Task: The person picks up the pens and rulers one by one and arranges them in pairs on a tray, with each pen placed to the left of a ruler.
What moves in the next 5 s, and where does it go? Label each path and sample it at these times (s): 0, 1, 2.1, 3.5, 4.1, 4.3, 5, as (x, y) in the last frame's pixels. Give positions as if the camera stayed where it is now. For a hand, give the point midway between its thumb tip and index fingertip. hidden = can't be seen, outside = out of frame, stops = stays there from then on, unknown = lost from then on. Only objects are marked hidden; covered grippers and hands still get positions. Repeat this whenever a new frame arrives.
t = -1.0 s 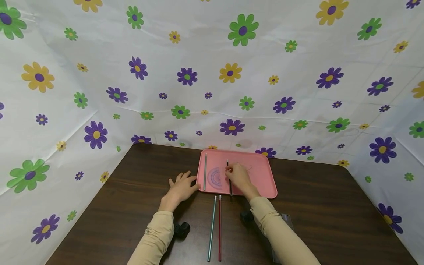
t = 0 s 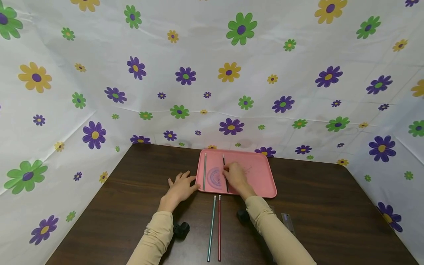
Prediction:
right hand: (226, 170) (224, 170) (233, 182) (254, 207) (263, 220) stops

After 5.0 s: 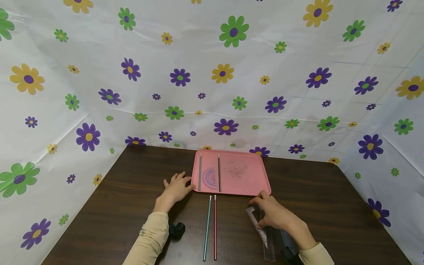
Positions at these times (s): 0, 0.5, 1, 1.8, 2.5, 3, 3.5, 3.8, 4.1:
clear triangular set square: (256, 221) (255, 219) (254, 218) (245, 199) (234, 185) (232, 178) (230, 175) stops
right hand: (256, 218) (255, 213) (254, 207) (246, 188) (238, 175) (237, 169) (236, 166) stops

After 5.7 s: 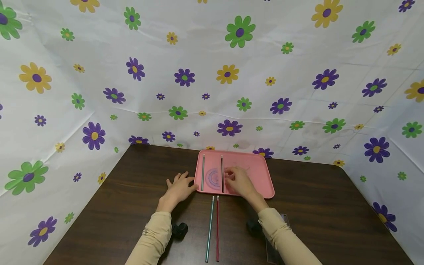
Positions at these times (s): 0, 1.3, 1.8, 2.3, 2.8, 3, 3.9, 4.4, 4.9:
teal pencil: (210, 229) (210, 229) (210, 229) (210, 229) (209, 231) (209, 231) (209, 229) (211, 224) (219, 211)
right hand: (228, 176) (211, 198) (207, 210) (205, 219) (207, 226) (208, 228) (209, 227) (211, 220) (219, 208)

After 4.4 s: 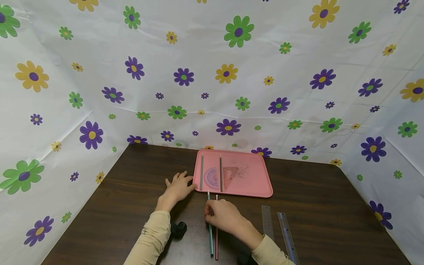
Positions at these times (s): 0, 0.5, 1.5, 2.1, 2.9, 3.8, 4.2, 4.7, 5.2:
teal pencil: (210, 223) (218, 210) (230, 194) (237, 185) (244, 178) (242, 175) stops
right hand: (210, 218) (218, 207) (231, 190) (238, 184) (245, 177) stops

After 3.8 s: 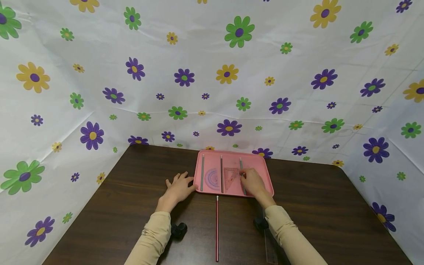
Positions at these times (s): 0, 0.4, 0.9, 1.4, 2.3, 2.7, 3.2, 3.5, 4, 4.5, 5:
right hand: (243, 175) (241, 176) (242, 175) (243, 177) (244, 186) (246, 194) (253, 204) (258, 211) (264, 214) (266, 220) (265, 220)

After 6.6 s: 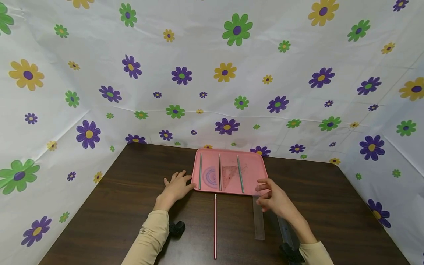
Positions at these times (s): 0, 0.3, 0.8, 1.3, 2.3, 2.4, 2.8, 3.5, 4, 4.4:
clear straight ruler: (258, 212) (258, 207) (257, 200) (257, 193) (253, 180) (253, 179) (253, 178) (251, 176) stops
right hand: (261, 191) (260, 188) (260, 182) (261, 174) (257, 162) (257, 161) (255, 161) (253, 163) (249, 170) (248, 165)

